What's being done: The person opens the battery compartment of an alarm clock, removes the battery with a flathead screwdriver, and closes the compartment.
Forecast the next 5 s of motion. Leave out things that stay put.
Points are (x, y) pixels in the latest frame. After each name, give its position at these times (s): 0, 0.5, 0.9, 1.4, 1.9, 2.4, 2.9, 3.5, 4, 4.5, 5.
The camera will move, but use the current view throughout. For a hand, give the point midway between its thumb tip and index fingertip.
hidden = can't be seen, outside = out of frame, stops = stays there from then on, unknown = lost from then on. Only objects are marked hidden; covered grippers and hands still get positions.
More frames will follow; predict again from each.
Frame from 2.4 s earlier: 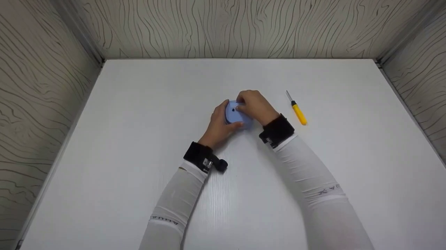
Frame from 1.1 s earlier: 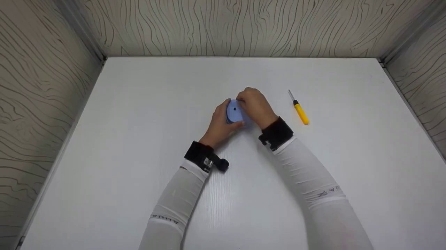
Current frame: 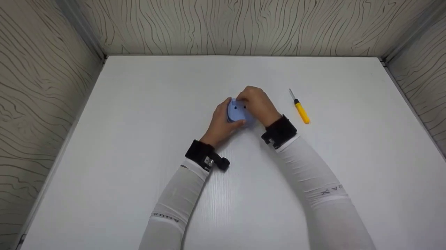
light blue battery cover: (239, 102) (240, 100) (250, 98) (265, 97) (277, 98) (290, 97) (302, 98) (316, 99) (329, 101) (328, 105) (328, 107)
right hand: (244, 107) (248, 105) (255, 102) (271, 100) (284, 101) (297, 101) (308, 103) (323, 102) (337, 103) (336, 106) (336, 108)

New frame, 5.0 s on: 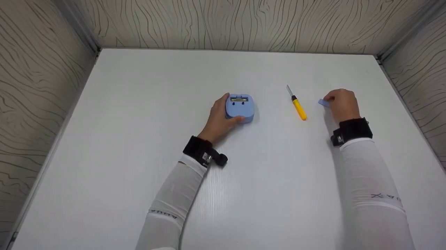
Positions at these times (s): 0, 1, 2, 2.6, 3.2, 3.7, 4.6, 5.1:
yellow-handled screwdriver: (298, 106) (298, 106) (298, 106) (298, 106) (297, 105) (296, 105) (296, 101) (303, 90)
right hand: (332, 105) (334, 108) (335, 107) (322, 104) (304, 111) (302, 115) (305, 111) (312, 93)

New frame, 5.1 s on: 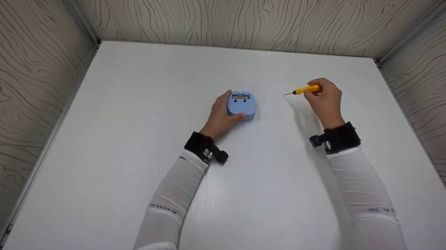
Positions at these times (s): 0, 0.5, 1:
right hand: (312, 93) (313, 81) (315, 80)

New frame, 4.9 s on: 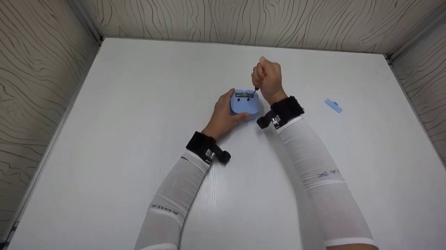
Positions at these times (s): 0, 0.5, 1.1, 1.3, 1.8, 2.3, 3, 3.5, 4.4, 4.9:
yellow-handled screwdriver: (258, 87) (259, 87) (261, 86) (262, 86) (263, 85) (270, 82) (275, 84) stops
right hand: (269, 76) (274, 74) (279, 74) (280, 74) (281, 74) (290, 73) (298, 77) stops

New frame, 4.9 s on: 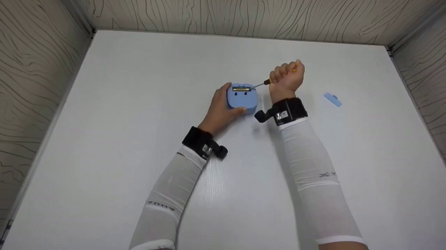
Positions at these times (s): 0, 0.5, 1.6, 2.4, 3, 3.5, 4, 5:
yellow-handled screwdriver: (273, 79) (274, 79) (274, 78) (281, 76) (292, 72) (294, 75) (290, 71) (284, 65)
right hand: (298, 73) (299, 73) (299, 71) (307, 68) (314, 62) (310, 62) (298, 66) (288, 74)

